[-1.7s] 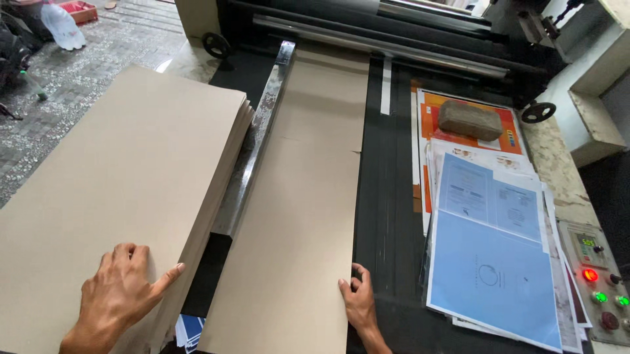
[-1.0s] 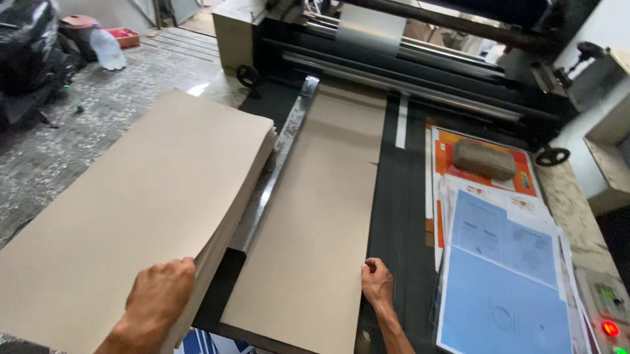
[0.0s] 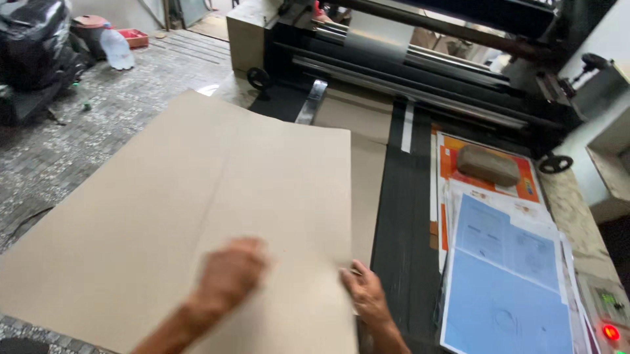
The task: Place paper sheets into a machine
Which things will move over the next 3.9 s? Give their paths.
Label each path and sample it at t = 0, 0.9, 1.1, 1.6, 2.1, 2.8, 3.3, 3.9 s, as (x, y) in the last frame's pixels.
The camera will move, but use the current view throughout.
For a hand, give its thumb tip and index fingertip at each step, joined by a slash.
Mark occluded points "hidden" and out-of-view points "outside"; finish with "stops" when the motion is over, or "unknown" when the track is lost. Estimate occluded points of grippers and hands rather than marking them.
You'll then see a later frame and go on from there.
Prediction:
tan paper sheet: (271, 236) (325, 296) (320, 298) (309, 309) (303, 302) (303, 283) (306, 267) (314, 249)
left hand: (258, 273)/(259, 248) (213, 260)/(186, 251) (212, 259)/(186, 250) (213, 259)/(187, 250) (214, 259)/(188, 250) (211, 260)/(185, 254) (210, 261)/(185, 256) (206, 260)/(187, 261)
right hand: (342, 272)/(350, 261) (377, 350)/(372, 344) (371, 353)/(367, 348) (363, 353)/(376, 333) outside/(369, 332) (354, 337)/(366, 316) (357, 306)/(367, 286) (363, 274)/(371, 263)

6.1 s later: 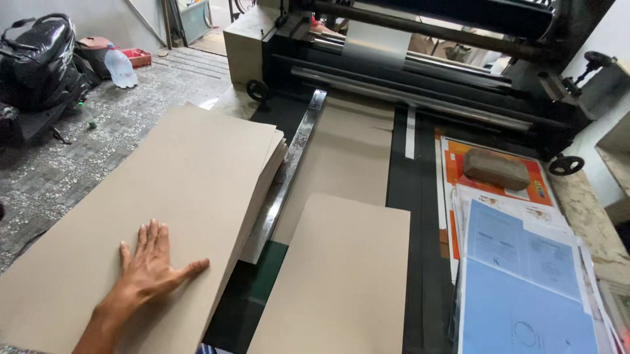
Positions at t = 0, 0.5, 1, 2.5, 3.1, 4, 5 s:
tan paper sheet: hidden hidden (312, 312) (315, 279) (321, 254) (349, 169) (349, 169)
tan paper sheet: (148, 221) (148, 221) (148, 221) (148, 221) (148, 221) (232, 240) (319, 289)
left hand: (205, 260)/(162, 223) (193, 256)/(153, 220) (192, 256)/(153, 220) (209, 264)/(178, 232) (209, 274)/(192, 279) (305, 318)/(295, 299) (203, 264)/(179, 250)

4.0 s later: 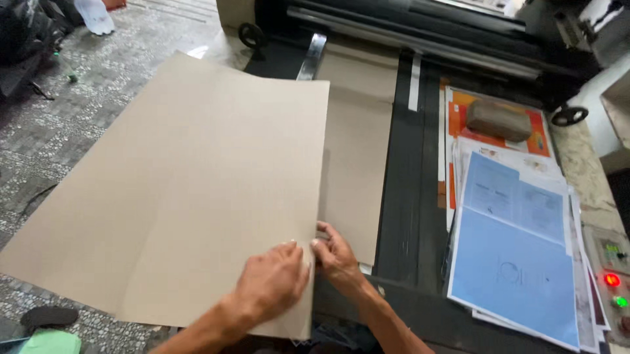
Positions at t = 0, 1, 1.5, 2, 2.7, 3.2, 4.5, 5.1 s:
tan paper sheet: (236, 197) (322, 242) (329, 235) (325, 232) (318, 234) (322, 227) (336, 201) (340, 184)
left hand: (310, 267)/(299, 251) (208, 221)/(183, 207) (213, 235)/(192, 219) (214, 234)/(191, 217) (212, 233)/(188, 215) (212, 233)/(187, 216) (208, 237)/(189, 220) (208, 236)/(188, 221)
right hand: (311, 242)/(306, 229) (373, 295)/(372, 283) (377, 280)/(375, 266) (372, 273)/(369, 261) (368, 289)/(367, 278) (370, 281)/(368, 270) (370, 227)/(379, 211) (374, 202)/(381, 191)

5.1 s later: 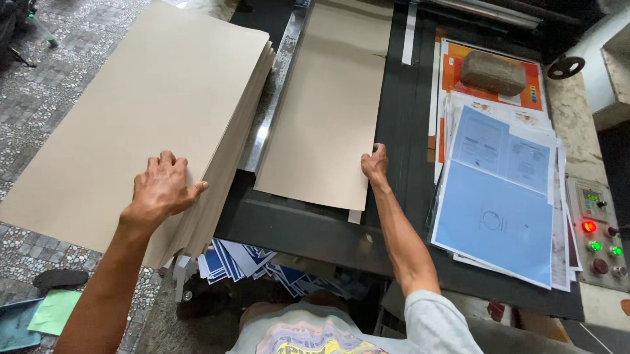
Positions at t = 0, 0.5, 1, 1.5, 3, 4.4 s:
tan paper sheet: (325, 123) (327, 109) (333, 92) stops
tan paper sheet: (146, 118) (146, 118) (139, 121) (147, 123) (307, 193) (318, 139)
left hand: (203, 185)/(183, 172) (198, 186)/(180, 173) (185, 176)/(183, 179) (194, 158)/(189, 158) (243, 124)/(199, 112) (232, 125)/(192, 110)
right hand: (366, 156)/(373, 145) (368, 135)/(373, 129) (346, 121)/(347, 119) (235, 151)/(237, 155) (354, 230)/(352, 228) (358, 169)/(368, 158)

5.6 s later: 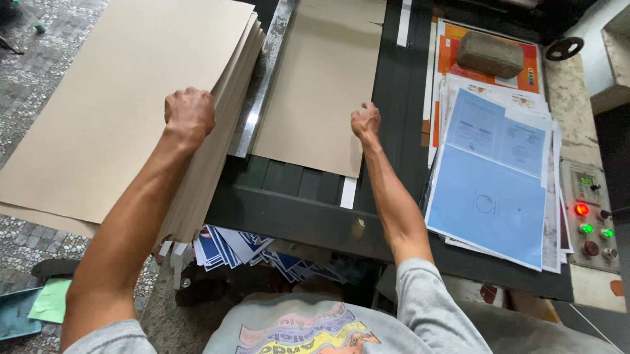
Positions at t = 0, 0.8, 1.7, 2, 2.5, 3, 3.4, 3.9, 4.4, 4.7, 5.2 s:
tan paper sheet: (320, 93) (318, 27) stops
tan paper sheet: (128, 98) (177, 113) (306, 186) (297, 193) (300, 177) (305, 156) (310, 143) (314, 126) (315, 109) (318, 101) (322, 82)
left hand: (208, 111)/(199, 112) (227, 58)/(216, 46) (232, 111)/(196, 90) (230, 109)/(197, 89) (230, 112)/(197, 91) (230, 112)/(198, 91) (229, 112)/(197, 91) (227, 110)/(196, 90) (225, 108)/(193, 89) (226, 106)/(194, 90) (221, 97)/(194, 91)
right hand: (355, 113)/(362, 105) (227, 119)/(232, 95) (354, 229)/(354, 219) (344, 234)/(344, 225) (346, 224)/(347, 214) (350, 198)/(354, 188) (352, 182)/(364, 169) (360, 164)/(364, 150) (361, 142)/(365, 135) (364, 134)/(364, 127) (363, 117)/(364, 110)

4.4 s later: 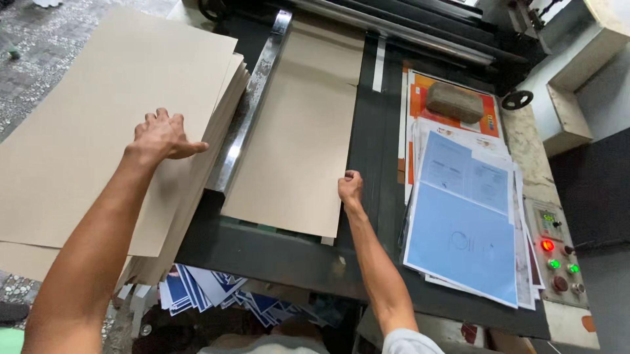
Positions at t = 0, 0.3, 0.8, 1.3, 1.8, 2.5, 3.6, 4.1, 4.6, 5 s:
tan paper sheet: (297, 148) (300, 140) (305, 124) (308, 113) stops
tan paper sheet: (118, 123) (118, 123) (118, 123) (97, 123) (220, 138) (280, 227) (286, 195) (291, 179) (298, 162) (295, 142)
left hand: (209, 145)/(177, 125) (209, 143)/(178, 126) (206, 135)/(178, 127) (181, 108)/(167, 114) (195, 107)/(185, 99) (204, 152)/(163, 125) (204, 152)/(162, 124) (201, 152)/(159, 124) (199, 150)/(159, 124) (196, 147)/(157, 126)
right hand: (342, 180)/(345, 172) (344, 172)/(344, 165) (343, 156)/(344, 149) (229, 158)/(235, 138) (287, 167)/(287, 152) (337, 256)/(336, 246) (335, 235)/(339, 226) (337, 212)/(342, 204) (340, 196)/(342, 185) (338, 179)/(341, 172)

